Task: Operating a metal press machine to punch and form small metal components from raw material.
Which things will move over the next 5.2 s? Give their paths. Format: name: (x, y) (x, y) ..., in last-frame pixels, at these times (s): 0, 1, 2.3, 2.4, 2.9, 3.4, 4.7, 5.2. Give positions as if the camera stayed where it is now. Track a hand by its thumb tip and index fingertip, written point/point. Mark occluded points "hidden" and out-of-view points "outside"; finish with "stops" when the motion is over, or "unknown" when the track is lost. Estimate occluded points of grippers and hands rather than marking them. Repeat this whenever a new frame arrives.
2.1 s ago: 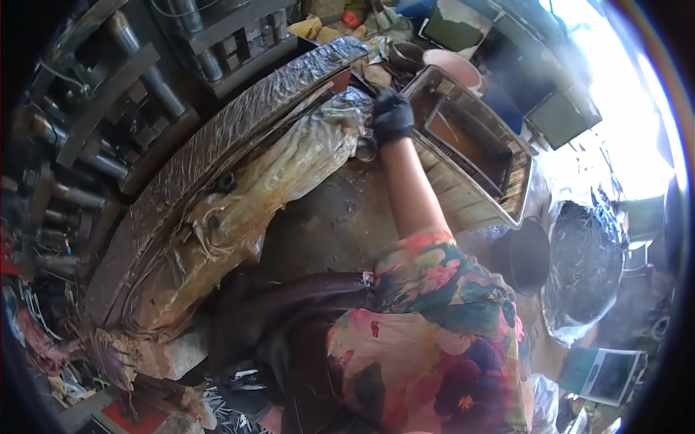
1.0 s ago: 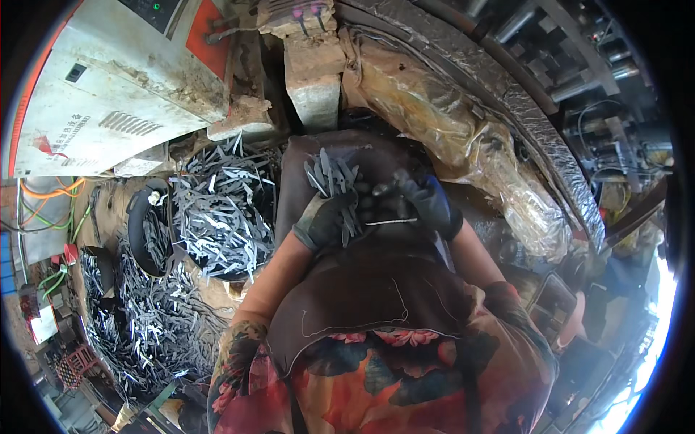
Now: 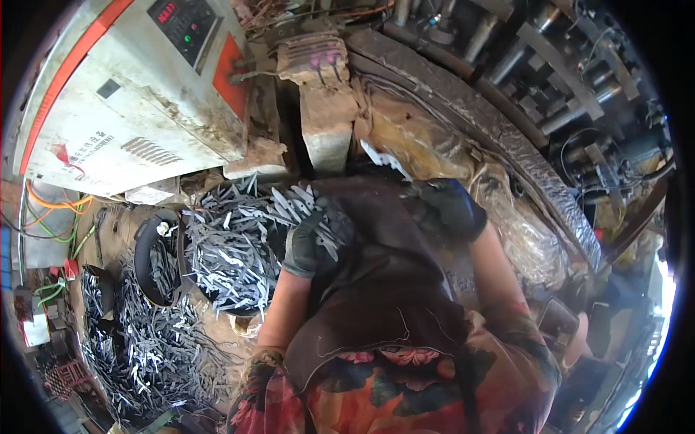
bunch of gray metal blanks: (308, 215) (305, 214) (313, 234) (317, 233) (328, 231) (338, 234) (366, 183) (333, 198)
metal plier blank: (386, 162) (299, 74) (292, 68) stops
metal plier blank: (318, 69) (318, 69) (527, 85) (532, 90) (533, 89) (533, 89) hidden hidden
left hand: (318, 216)/(322, 206) (320, 213)/(314, 203) (316, 213)/(318, 212) (317, 213)/(319, 211) (319, 209)/(321, 208) (334, 206)/(337, 211) (369, 185)/(381, 176) (352, 195)/(343, 167)
right hand: (418, 196)/(405, 194) (305, 87)/(295, 100) (519, 90)/(508, 87) (522, 92)/(512, 90) (493, 178)/(490, 180) (589, 179)/(572, 172) (601, 244)/(600, 238) (375, 217)/(370, 219)

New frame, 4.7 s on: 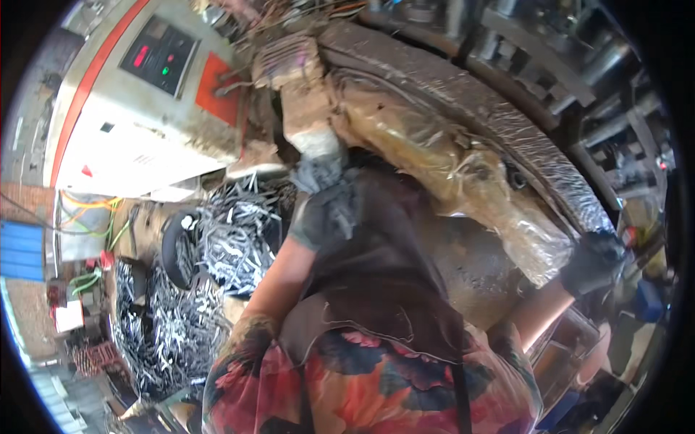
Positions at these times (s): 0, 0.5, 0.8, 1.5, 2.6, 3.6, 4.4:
bunch of gray metal blanks: (328, 187) (296, 204) (289, 208) (276, 212) (285, 213) (303, 230) (298, 224)
metal plier blank: (289, 77) (289, 77) (289, 77) (289, 77) (289, 77) (585, 153) (606, 159)
metal plier blank: hidden hidden hidden (293, 201) (270, 89) stops
left hand: (330, 189)/(344, 178) (311, 201)/(306, 174) (296, 202)/(295, 177) (281, 205)/(288, 186) (290, 206)/(293, 198) (290, 198)/(285, 213) (295, 193)/(297, 201)
right hand: (609, 245)/(606, 238) (333, 220)/(332, 222) (328, 218)/(328, 219) (330, 202)/(321, 201) (303, 99)/(295, 121) (576, 172)/(558, 168) (607, 182)/(600, 178)

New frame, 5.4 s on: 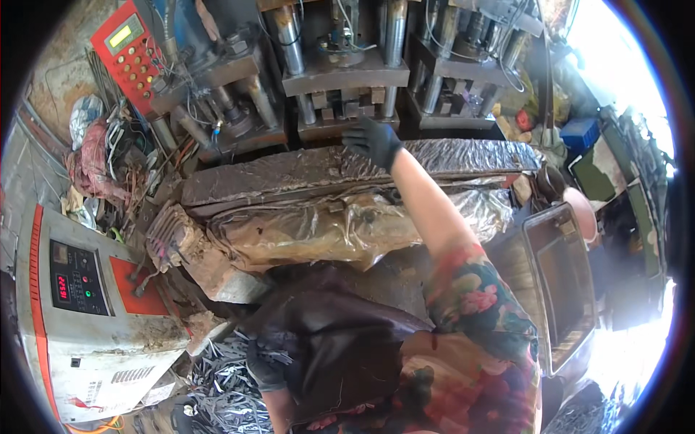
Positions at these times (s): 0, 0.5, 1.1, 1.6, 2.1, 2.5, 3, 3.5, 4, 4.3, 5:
bunch of gray metal blanks: (274, 350) (272, 350) (276, 332) (253, 348) (251, 351) (252, 352) (255, 348) (255, 348) (253, 351) (261, 347) (272, 350)
metal plier blank: (171, 261) (171, 261) (171, 261) (171, 261) (171, 261) (171, 261) (171, 261) (171, 261) (171, 261) (175, 266) (347, 95)
metal plier blank: hidden hidden hidden hidden hidden (251, 324) (201, 255) (192, 234) (188, 239) stops
left hand: (252, 339)/(256, 342) (249, 336)/(255, 341) (267, 331)/(266, 316) (257, 345)/(247, 320) (253, 347)/(236, 325) (252, 344)/(238, 327) (255, 339)/(246, 326) (257, 338)/(257, 336) (258, 341)/(256, 338) (257, 345)/(260, 340) (252, 338)/(259, 342)
right hand: (361, 117)/(352, 125) (394, 130)/(390, 132) (410, 186)/(396, 193) (279, 322)/(279, 324) (282, 339)/(287, 342) (282, 325)/(283, 328) (222, 260)/(215, 264) (206, 238)/(209, 253) (193, 256)/(193, 272) (192, 264)/(193, 280) (340, 101)/(331, 109)

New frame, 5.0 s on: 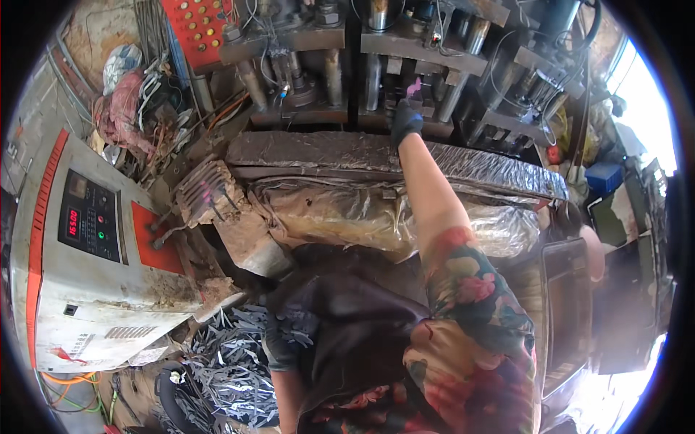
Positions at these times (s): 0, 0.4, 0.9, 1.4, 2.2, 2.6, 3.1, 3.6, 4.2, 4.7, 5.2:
bunch of gray metal blanks: (291, 328) (292, 327) (294, 328) (307, 318) (306, 326) (309, 300) (293, 319) (282, 325) (276, 326) (279, 332) (279, 332)
metal plier blank: hidden hidden hidden hidden hidden hidden (286, 300) (283, 307) (274, 311) (236, 242) (213, 221)
left hand: (272, 311)/(279, 317) (272, 308)/(277, 309) (273, 309)/(280, 311) (289, 298)/(295, 300) (294, 295)/(305, 307) (317, 297)/(312, 276) (305, 312)/(297, 290) (297, 315)/(289, 300) (275, 313)/(273, 300) (267, 319)/(271, 320) (269, 316)/(269, 312)
right hand: (404, 96)/(394, 102) (410, 97)/(403, 99) (426, 157)/(419, 166) (423, 208)/(421, 219) (534, 167)/(533, 170) (416, 228)/(407, 228) (318, 314)/(315, 312) (312, 309)/(309, 303) (310, 299)/(304, 303) (262, 254)/(259, 264) (225, 228)/(222, 236)

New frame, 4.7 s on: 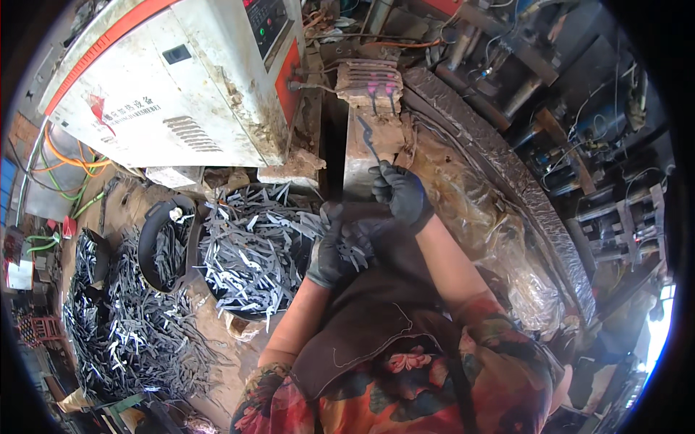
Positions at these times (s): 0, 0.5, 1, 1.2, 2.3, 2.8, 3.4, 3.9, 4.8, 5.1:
bunch of gray metal blanks: (341, 237) (339, 236) (342, 232) (343, 234) (366, 244) (372, 245) (359, 251) (364, 247) (361, 228) (342, 229)
metal plier blank: (374, 99) (374, 99) (374, 99) (372, 95) (602, 232) (600, 236) (600, 236) hidden hidden hidden
metal plier blank: (368, 138) (354, 108) (353, 94) stops
left hand: (339, 218)/(343, 221) (343, 217)/(345, 214) (343, 223)/(346, 213) (345, 221)/(346, 212) (364, 209)/(365, 219) (372, 214)/(369, 225) (357, 215)/(364, 217) (357, 219)/(365, 227) (378, 225)/(378, 206) (353, 218)/(356, 203)
right hand: (385, 164)/(372, 170) (363, 121)/(352, 125) (384, 123)/(366, 137) (384, 101)/(366, 112) (598, 237)/(590, 230) (592, 265)/(588, 258) (561, 262)/(552, 263) (549, 158)/(546, 154) (388, 242)/(383, 229) (396, 224)/(390, 215)

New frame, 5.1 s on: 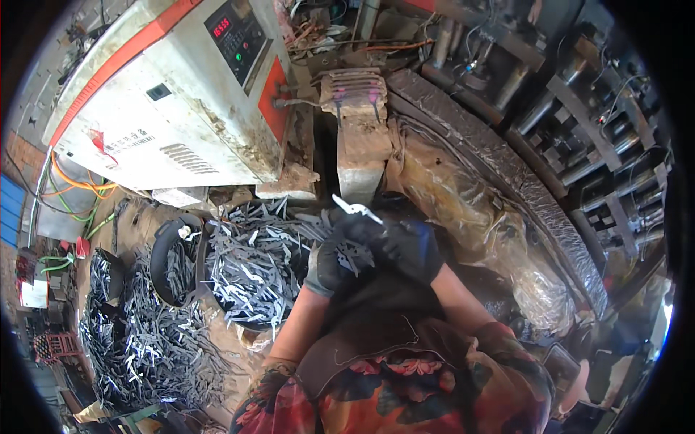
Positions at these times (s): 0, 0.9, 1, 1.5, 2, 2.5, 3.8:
bunch of gray metal blanks: (335, 241) (333, 245) (334, 245) (333, 244) (347, 261) (345, 259) (353, 258)
metal plier blank: (375, 105) (375, 105) (375, 105) (375, 105) (404, 166) (561, 142) (565, 146)
metal plier blank: (357, 209) (363, 124) (360, 115) (359, 104) (359, 104) (359, 104) hidden
left hand: (345, 229)/(347, 214) (341, 236)/(345, 236) (340, 236)/(345, 235) (339, 239)/(339, 228) (339, 239)/(347, 238) (340, 233)/(343, 240) (348, 230)/(350, 238)
right hand: (388, 232)/(382, 224) (373, 146)/(361, 149) (369, 136)/(359, 142) (391, 131)/(376, 150) (405, 169)/(396, 175) (549, 140)/(538, 141) (548, 239)/(537, 237)

